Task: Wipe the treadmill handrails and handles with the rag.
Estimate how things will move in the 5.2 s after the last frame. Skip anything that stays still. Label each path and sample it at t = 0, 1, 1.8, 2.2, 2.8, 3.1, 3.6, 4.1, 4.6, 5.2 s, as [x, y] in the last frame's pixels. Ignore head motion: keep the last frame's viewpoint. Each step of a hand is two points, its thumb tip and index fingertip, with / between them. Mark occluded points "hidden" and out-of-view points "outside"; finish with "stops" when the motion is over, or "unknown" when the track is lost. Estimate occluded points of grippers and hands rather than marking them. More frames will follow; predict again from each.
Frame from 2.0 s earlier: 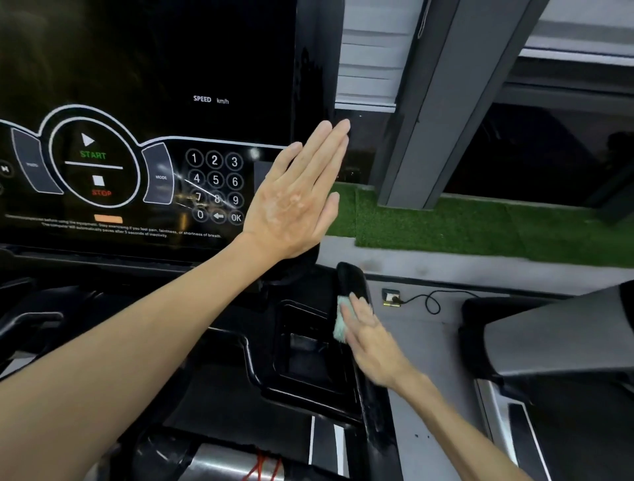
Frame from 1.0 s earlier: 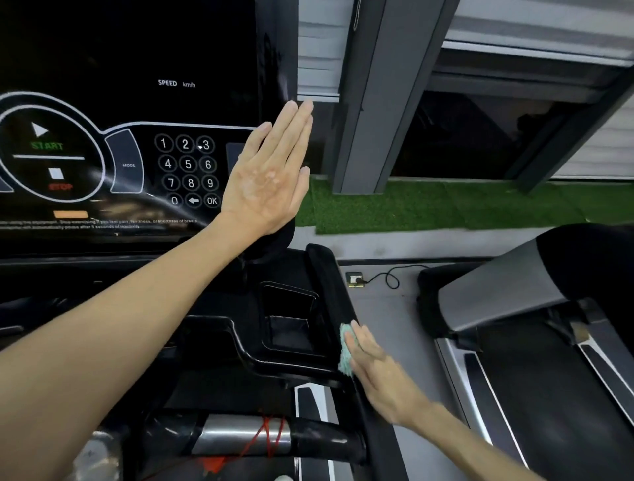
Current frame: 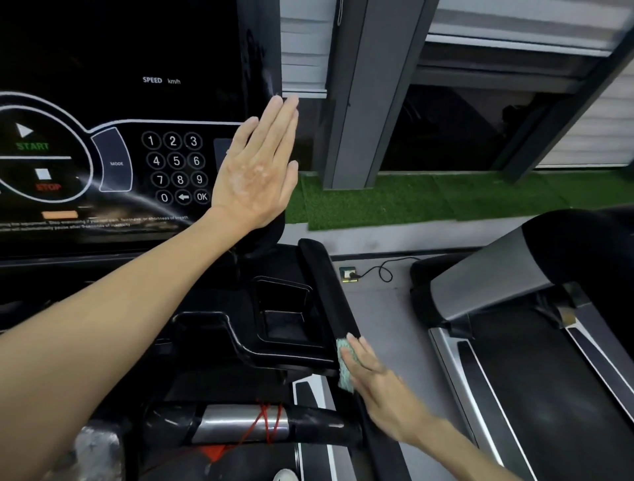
green cleaning rag: [345, 365] [346, 364] [324, 322] [360, 348] [342, 319] [331, 318] [309, 283] [294, 256] [339, 343] [296, 249]
right hand: [355, 371]/[342, 335] [366, 369]/[336, 337] [333, 326]/[314, 305] [368, 327]/[361, 341] [337, 319]/[339, 309] [337, 332]/[334, 302] [324, 307]/[310, 279] [301, 259]/[297, 250] [349, 362]/[333, 342] [302, 253]/[298, 247]

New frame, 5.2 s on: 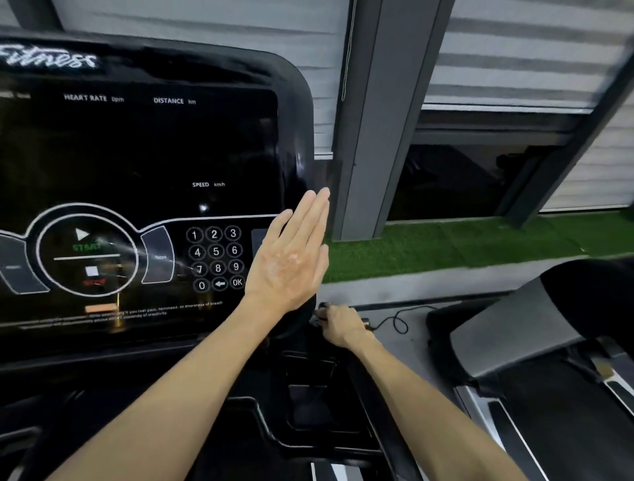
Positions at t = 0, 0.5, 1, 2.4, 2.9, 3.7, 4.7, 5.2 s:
green cleaning rag: [318, 316] [353, 389] [381, 441] [385, 458] outside outside outside outside
left hand: [320, 241]/[319, 195] [318, 239]/[317, 194] [316, 240]/[318, 195] [331, 278]/[332, 236] outside/[349, 418] outside outside outside
right hand: [325, 321]/[320, 314] [369, 404]/[348, 385] [399, 462]/[375, 427] [404, 471]/[377, 456] outside/[337, 440] outside outside outside

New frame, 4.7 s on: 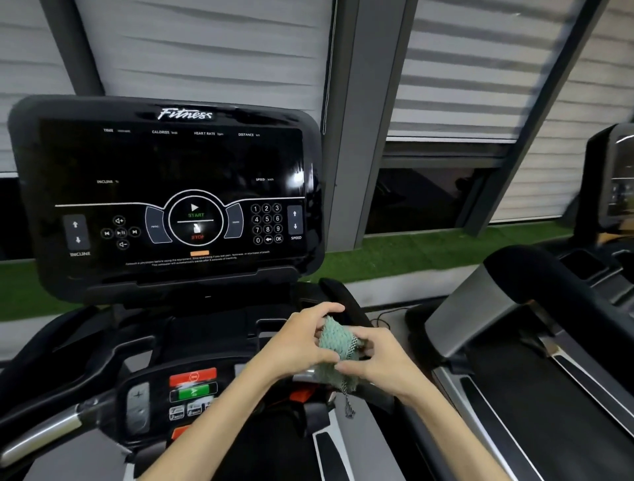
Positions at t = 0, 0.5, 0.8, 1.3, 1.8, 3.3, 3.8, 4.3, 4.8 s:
green cleaning rag: [338, 349] [338, 356] [348, 365] [384, 374] [375, 388] [353, 377] [342, 376] [381, 394] [374, 370]
left hand: [341, 361]/[346, 308] [337, 341]/[330, 330] [326, 366]/[340, 366] [281, 346]/[281, 331] [264, 359]/[254, 342] [259, 373]/[245, 345] stops
right hand: [335, 370]/[328, 326] [336, 360]/[333, 347] [355, 353]/[337, 347] [390, 386]/[383, 359] [370, 405]/[375, 387] [368, 405]/[355, 364] [352, 393]/[345, 357] [398, 435]/[380, 387] [406, 408]/[373, 373]

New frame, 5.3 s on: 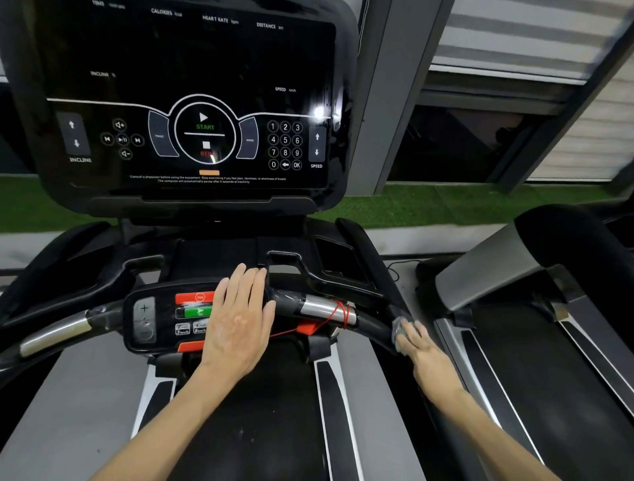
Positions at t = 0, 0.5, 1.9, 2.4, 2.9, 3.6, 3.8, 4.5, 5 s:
green cleaning rag: [398, 330] [406, 344] hidden hidden [363, 326] [321, 303] [330, 299] [283, 288] [280, 300]

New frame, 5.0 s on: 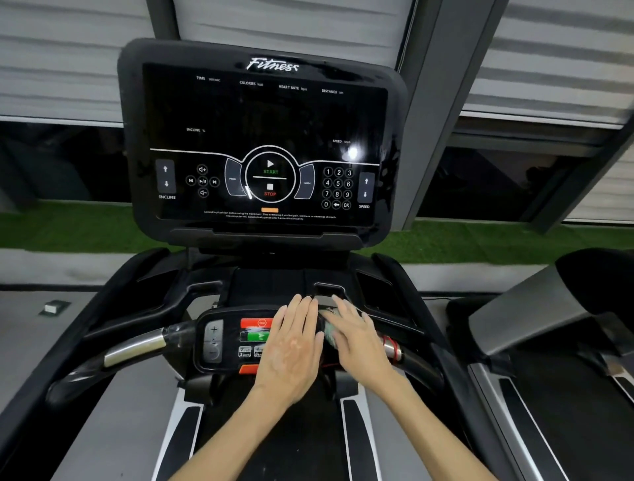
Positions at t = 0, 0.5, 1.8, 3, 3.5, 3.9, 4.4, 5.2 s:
green cleaning rag: [331, 330] [336, 330] [338, 334] [353, 337] [364, 337] [338, 331] [336, 328] [400, 352]
left hand: [317, 331]/[308, 304] [315, 331]/[307, 304] [316, 329]/[307, 305] [314, 329]/[308, 304] [316, 329]/[307, 303] [318, 330]/[307, 301] [312, 291]/[301, 268] [314, 300]/[305, 278]
right hand: [336, 327]/[321, 305] [343, 349]/[329, 316] [350, 362]/[334, 323] [360, 346]/[351, 315] [377, 362]/[364, 320] [340, 327]/[328, 306] [343, 342]/[326, 311] [412, 368]/[405, 325]

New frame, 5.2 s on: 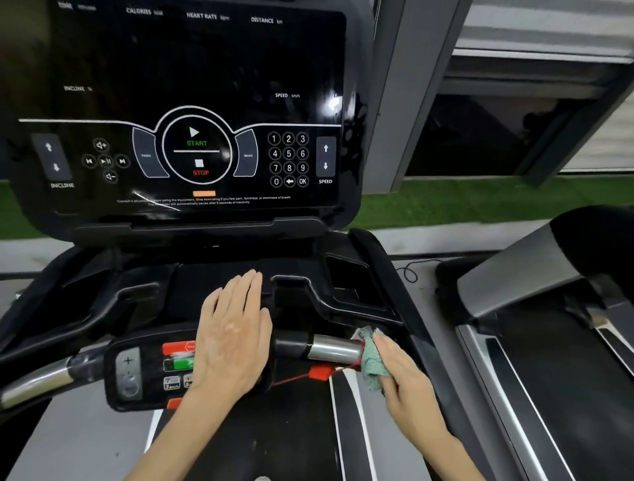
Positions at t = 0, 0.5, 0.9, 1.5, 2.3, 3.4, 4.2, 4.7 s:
green cleaning rag: [371, 358] [367, 357] [355, 356] [382, 363] [360, 354] [277, 351] [190, 371] [223, 394]
left hand: [260, 309]/[252, 279] [262, 320]/[256, 308] [261, 326]/[251, 307] [264, 334]/[252, 313] [264, 335]/[251, 306] [149, 380]/[155, 328] [161, 342]/[167, 344] [155, 357]/[165, 332]
right hand: [385, 373]/[375, 328] [383, 377]/[372, 335] [365, 385]/[344, 351] [402, 380]/[390, 341] [373, 374]/[357, 336] [290, 338]/[283, 315] [178, 453]/[176, 343] [215, 382]/[219, 354]

